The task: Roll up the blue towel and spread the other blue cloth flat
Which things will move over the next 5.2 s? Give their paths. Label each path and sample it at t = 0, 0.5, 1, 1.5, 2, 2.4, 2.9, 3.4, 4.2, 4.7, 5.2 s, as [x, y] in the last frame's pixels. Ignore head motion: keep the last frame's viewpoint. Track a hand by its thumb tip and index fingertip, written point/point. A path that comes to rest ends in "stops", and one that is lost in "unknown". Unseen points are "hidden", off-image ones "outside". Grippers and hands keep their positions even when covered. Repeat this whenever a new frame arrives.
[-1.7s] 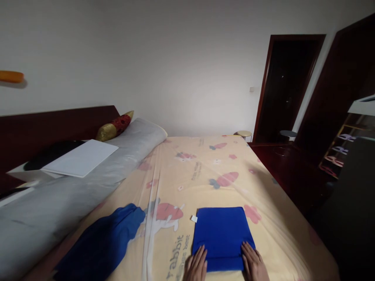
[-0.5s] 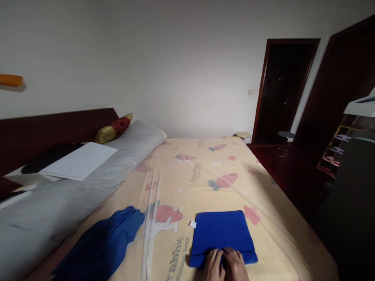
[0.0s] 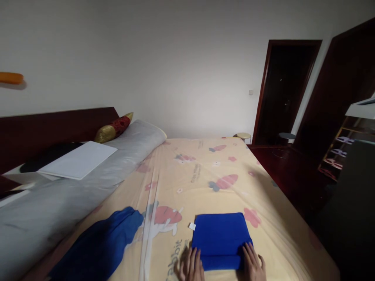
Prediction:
left hand: [199, 261]/[201, 248] [199, 261]/[198, 246] [197, 274]/[205, 256] [199, 268]/[203, 256] [201, 267]/[204, 251] [219, 269]/[222, 255] [203, 263]/[205, 252] [210, 264]/[213, 249] unknown
right hand: [244, 263]/[241, 246] [242, 258]/[242, 243] [245, 273]/[239, 258] [239, 266]/[234, 255] [239, 265]/[237, 251] [223, 271]/[221, 256] [249, 259]/[249, 248] [242, 261]/[238, 252] [240, 249]/[239, 236] [241, 244]/[244, 233] [228, 268]/[221, 257]

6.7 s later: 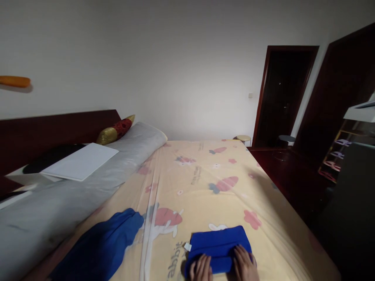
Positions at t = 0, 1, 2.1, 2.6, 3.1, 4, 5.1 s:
left hand: [209, 268]/[211, 257] [201, 261]/[201, 247] unknown
right hand: [234, 261]/[232, 250] [241, 258]/[237, 249] unknown

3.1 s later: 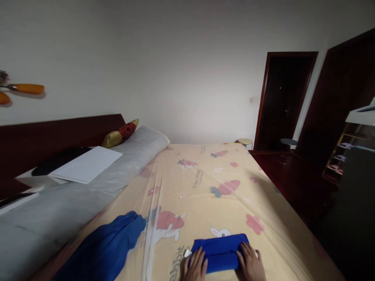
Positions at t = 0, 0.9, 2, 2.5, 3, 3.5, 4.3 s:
left hand: [205, 263]/[206, 251] [198, 261]/[201, 249] [200, 257]/[200, 245] unknown

